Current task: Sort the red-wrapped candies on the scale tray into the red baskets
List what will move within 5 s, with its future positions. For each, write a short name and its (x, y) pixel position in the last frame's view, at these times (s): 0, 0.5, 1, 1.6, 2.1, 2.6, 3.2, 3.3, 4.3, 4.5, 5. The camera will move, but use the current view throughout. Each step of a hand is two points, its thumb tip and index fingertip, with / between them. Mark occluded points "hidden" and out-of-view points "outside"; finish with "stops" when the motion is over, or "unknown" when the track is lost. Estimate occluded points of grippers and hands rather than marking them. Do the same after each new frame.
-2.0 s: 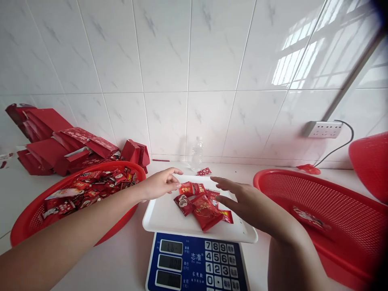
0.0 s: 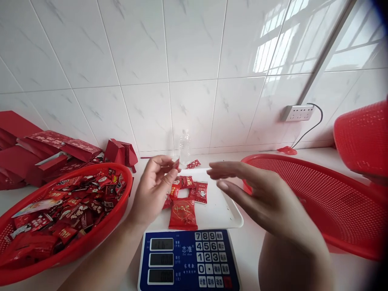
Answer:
large red packet with gold lettering: (182, 214) (182, 214) (182, 214) (177, 210) (188, 185) (184, 174) (168, 184) (169, 187) (175, 191) stops
small red candy with yellow text: (176, 166) (127, 172) (108, 162) (115, 166) (151, 200) hidden hidden hidden hidden hidden hidden
left hand: (177, 168)/(173, 163) (122, 174)/(126, 159) (103, 161)/(112, 154) (113, 164)/(117, 153) (159, 179)/(162, 199) (170, 202)/(186, 232) (159, 182)/(178, 186) (163, 186)/(182, 184) (160, 190)/(178, 188) (160, 189)/(179, 189) (155, 185)/(166, 209)

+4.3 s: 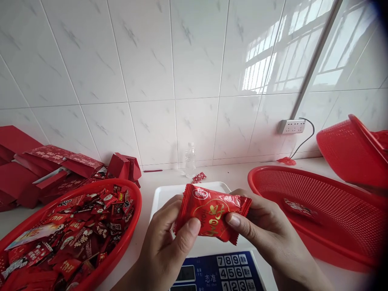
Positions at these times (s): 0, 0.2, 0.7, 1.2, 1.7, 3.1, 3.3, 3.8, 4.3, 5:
large red packet with gold lettering: (212, 213) (213, 215) (212, 212) (213, 211) (216, 204) (204, 229) stops
small red candy with yellow text: hidden hidden hidden hidden hidden (197, 208) (201, 206) (187, 209) (189, 206) (191, 201)
left hand: (199, 213)/(215, 210) (199, 212)/(214, 210) (192, 207)/(200, 233) (194, 209)/(201, 236) (173, 197)/(186, 199) (201, 210)/(205, 201) (201, 208)/(203, 201) (131, 177)/(121, 154) (190, 222)/(198, 212) (187, 211)/(200, 215)
right hand: (223, 212)/(228, 228) (226, 215)/(230, 229) (232, 224)/(212, 224) (219, 241)/(204, 231) (223, 232)/(222, 240) (206, 211)/(206, 216) (205, 209)/(209, 219) (212, 200)/(209, 205) (212, 203)/(205, 201) (212, 210)/(202, 206)

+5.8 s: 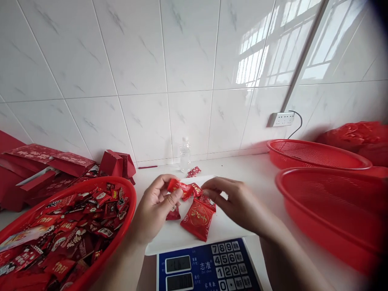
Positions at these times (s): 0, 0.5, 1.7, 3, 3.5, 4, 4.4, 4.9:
small red candy with yellow text: (180, 189) (170, 190) hidden hidden hidden hidden hidden hidden
red cotton candy packet with white cartoon: (208, 203) (207, 199) (219, 207) (211, 237) (207, 239) (208, 248) (208, 250) (209, 241)
left hand: (183, 187)/(181, 184) (171, 184)/(169, 174) (209, 217)/(213, 215) (200, 212)/(193, 236) (218, 238)/(222, 234) (205, 224)/(216, 252) (202, 220)/(209, 250) (201, 213)/(202, 240)
right hand: (204, 190)/(203, 195) (205, 198)/(203, 191) (225, 211)/(231, 183) (246, 242)/(226, 259) (223, 244)/(219, 265) (229, 267)/(228, 283) (233, 269)/(225, 287) (226, 240)/(231, 281)

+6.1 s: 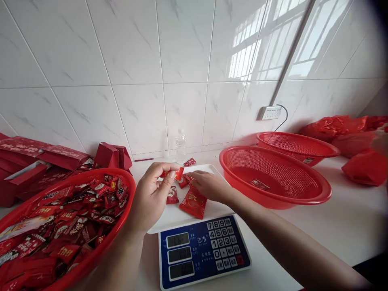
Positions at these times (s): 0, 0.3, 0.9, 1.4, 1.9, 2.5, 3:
large red packet with gold lettering: (194, 202) (194, 202) (194, 202) (191, 204) (225, 166) hidden hidden
dark red candy packet: (172, 196) (172, 196) (172, 196) (172, 196) (172, 196) (169, 198) (194, 179)
left hand: (175, 170)/(179, 170) (175, 171)/(180, 171) (177, 173)/(180, 163) (179, 175)/(180, 163) (181, 175)/(180, 163) (172, 170)/(170, 158) (174, 171)/(172, 160)
right hand: (189, 183)/(188, 178) (179, 185)/(178, 178) (237, 158)/(231, 156) (202, 213)/(187, 199) (232, 170)/(225, 166) (177, 211)/(164, 198) (202, 174)/(193, 169)

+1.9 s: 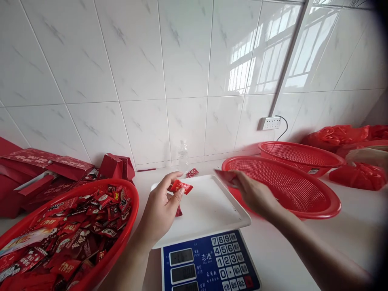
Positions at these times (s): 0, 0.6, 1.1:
dark red candy packet: (178, 211) (173, 210) (197, 191)
left hand: (184, 186)/(183, 174) (176, 182)/(173, 170) (178, 183)/(176, 171)
right hand: (234, 181)/(227, 177) (180, 224)/(167, 209) (204, 185)/(196, 179)

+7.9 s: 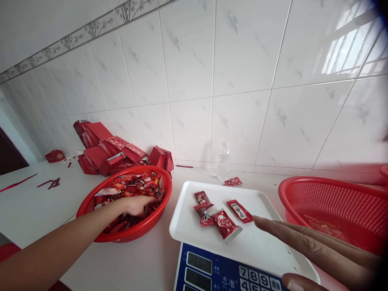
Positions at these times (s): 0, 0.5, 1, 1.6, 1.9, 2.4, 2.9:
maroon packet with white print: hidden (136, 196) (193, 199) (206, 203) (234, 199) (264, 195) (336, 178)
left hand: (142, 215)/(159, 203) (149, 191)/(153, 182) (209, 188)/(208, 183) (226, 171)/(226, 182) (226, 152)/(242, 163) (263, 205)/(253, 167) (228, 210)/(216, 192)

